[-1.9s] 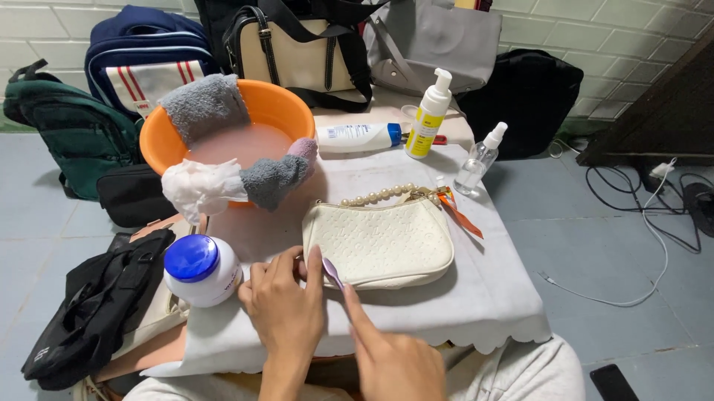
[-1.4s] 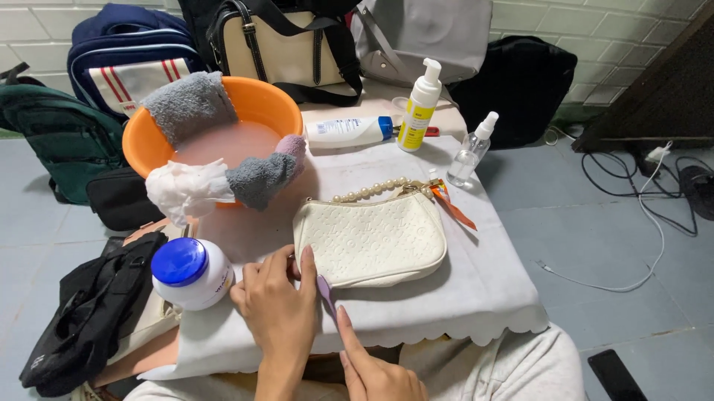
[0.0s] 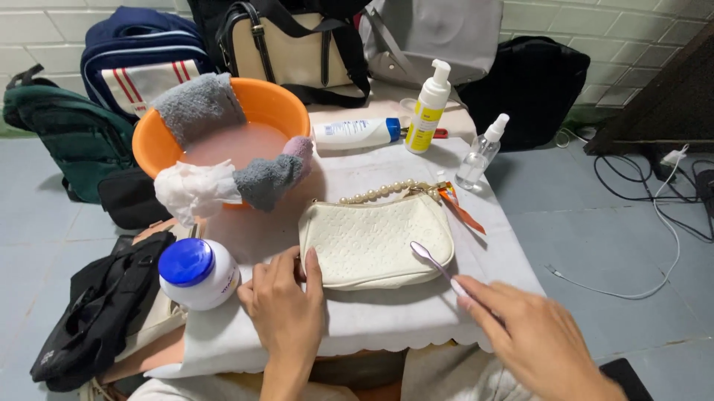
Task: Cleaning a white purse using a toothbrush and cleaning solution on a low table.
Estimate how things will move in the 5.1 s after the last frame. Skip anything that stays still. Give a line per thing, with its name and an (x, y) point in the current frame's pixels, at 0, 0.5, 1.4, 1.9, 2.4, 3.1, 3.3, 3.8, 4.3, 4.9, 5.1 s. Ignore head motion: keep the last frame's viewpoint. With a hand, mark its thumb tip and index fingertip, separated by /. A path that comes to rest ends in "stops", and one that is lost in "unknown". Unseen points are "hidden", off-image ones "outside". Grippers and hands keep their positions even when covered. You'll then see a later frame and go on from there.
purple toothbrush: (453, 283) (443, 270) (433, 241) (377, 255) (355, 239) (336, 244) (331, 227) (388, 279) (361, 285) (429, 236) (429, 233)
right hand: (469, 302)/(460, 281) (477, 301)/(450, 270) (442, 251)/(430, 236) (397, 289)/(382, 243) (371, 263)/(353, 229) (366, 274)/(337, 232) (358, 262)/(337, 214) (408, 323)/(392, 269) (381, 330)/(368, 284) (439, 257)/(433, 240) (442, 253)/(432, 237)

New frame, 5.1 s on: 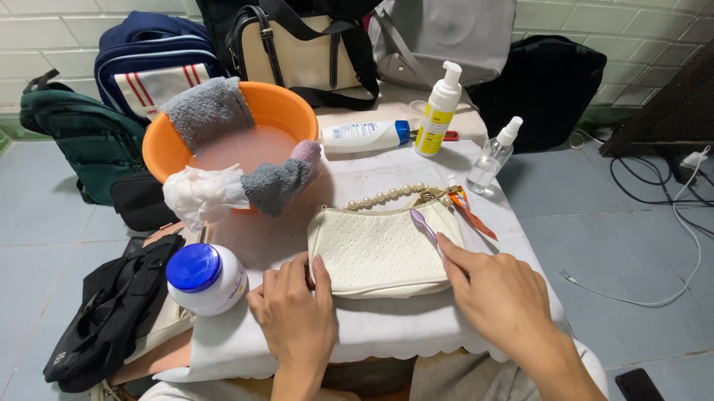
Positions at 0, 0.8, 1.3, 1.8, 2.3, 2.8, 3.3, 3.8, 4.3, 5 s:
purple toothbrush: (438, 242) (386, 252) (376, 250) (388, 249) (408, 250) (390, 274) (360, 266) (384, 257) (381, 250) (347, 267)
right hand: (452, 262)/(442, 246) (398, 279)/(390, 253) (387, 275)/(379, 248) (405, 284)/(391, 248) (418, 280)/(409, 250) (404, 297)/(392, 279) (373, 297)/(365, 263) (400, 282)/(386, 253) (403, 290)/(379, 239) (353, 303)/(355, 267)

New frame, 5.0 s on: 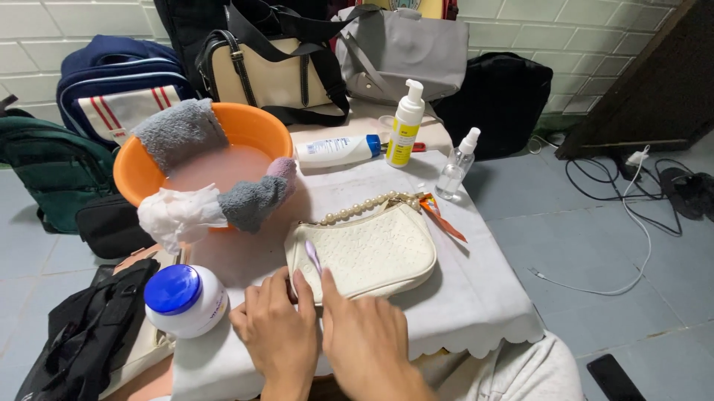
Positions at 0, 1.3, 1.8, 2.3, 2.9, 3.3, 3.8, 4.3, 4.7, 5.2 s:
purple toothbrush: (324, 276) (369, 324) (432, 289) (429, 282) (424, 293) (431, 277) (429, 284) (444, 259) (438, 272) (441, 263)
right hand: (332, 310)/(332, 275) (387, 360)/(377, 328) (438, 299)/(435, 309) (439, 290)/(438, 304) (435, 306)/(440, 318) (444, 285)/(460, 317) (441, 293)/(449, 310) (455, 268)/(458, 272) (452, 280)/(454, 289) (446, 274)/(455, 290)

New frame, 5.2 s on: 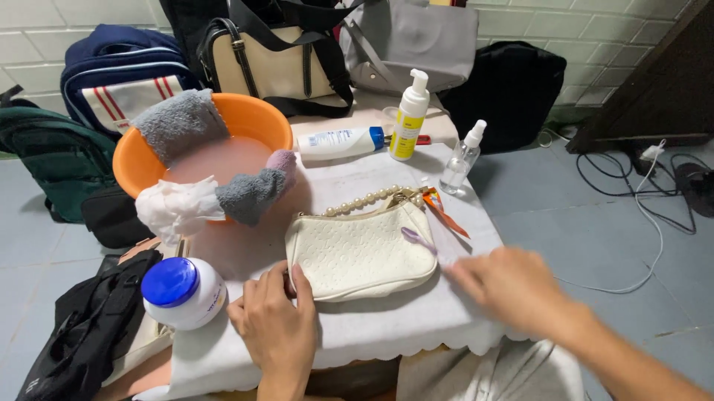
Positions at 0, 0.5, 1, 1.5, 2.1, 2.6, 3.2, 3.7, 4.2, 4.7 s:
purple toothbrush: (444, 258) (434, 284) (426, 292) (401, 306) (447, 294) (441, 317) (375, 334) (374, 335) (367, 235) (375, 244)
right hand: (448, 270)/(458, 285) (443, 295)/(454, 316) (440, 303)/(440, 322) (418, 334)/(413, 331) (456, 312)/(462, 330) (445, 343)/(441, 354) (379, 360)/(384, 367) (384, 350)/(396, 364) (392, 260)/(358, 225) (390, 259)/(368, 240)

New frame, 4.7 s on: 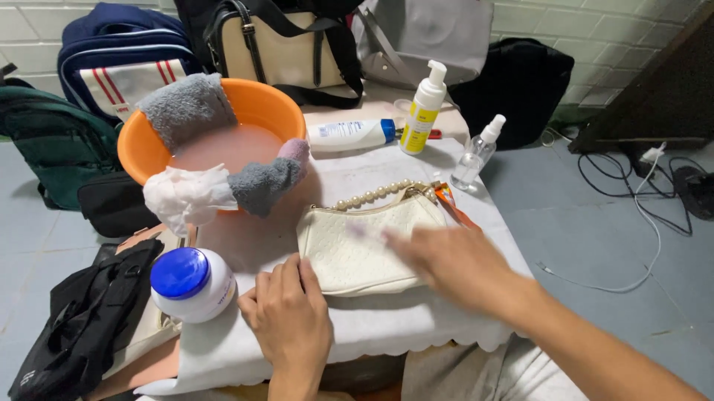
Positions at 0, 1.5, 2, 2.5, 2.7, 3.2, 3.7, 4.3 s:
purple toothbrush: (388, 238) (373, 261) (338, 259) (332, 233) (326, 247) (329, 232) (342, 249) (434, 238)
right hand: (404, 254)/(381, 234) (392, 285)/(354, 234) (353, 282)/(344, 254) (344, 254)/(339, 231) (340, 276)/(336, 244) (333, 258)/(337, 222) (359, 279)/(353, 242) (440, 246)/(441, 258)

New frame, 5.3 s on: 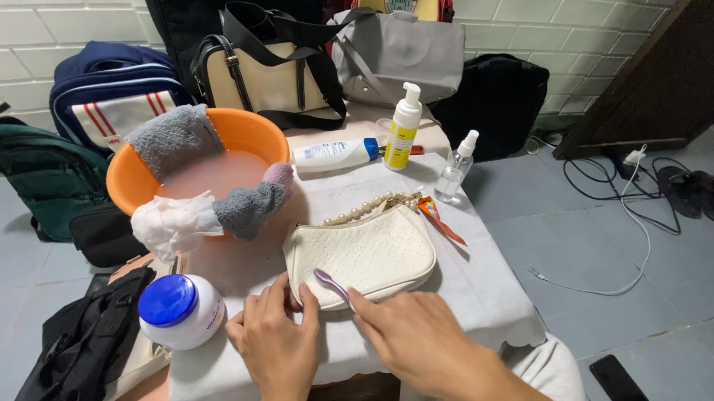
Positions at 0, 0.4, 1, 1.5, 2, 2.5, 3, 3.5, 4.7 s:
purple toothbrush: (351, 301) (418, 287) (422, 306) (423, 325) (438, 324) (406, 319) (483, 369) (496, 301) (458, 291)
white purse with pearl handle: (360, 254) (360, 254) (360, 254) (360, 254) (360, 254) (354, 263) (384, 276) (417, 281) (414, 292)
left hand: (304, 290)/(291, 279) (304, 291)/(292, 281) (303, 290)/(293, 282) (304, 292)/(295, 283) (304, 292)/(295, 282) (296, 295)/(281, 277) (385, 258)/(385, 225) (438, 293)/(403, 249) (451, 324)/(402, 237)
right hand: (362, 319)/(354, 297) (424, 298)/(422, 315) (425, 323)/(421, 329) (426, 342)/(428, 373) (439, 341)/(435, 370) (410, 333)/(404, 345) (419, 313)/(419, 300) (461, 322)/(453, 278) (480, 311)/(490, 337)

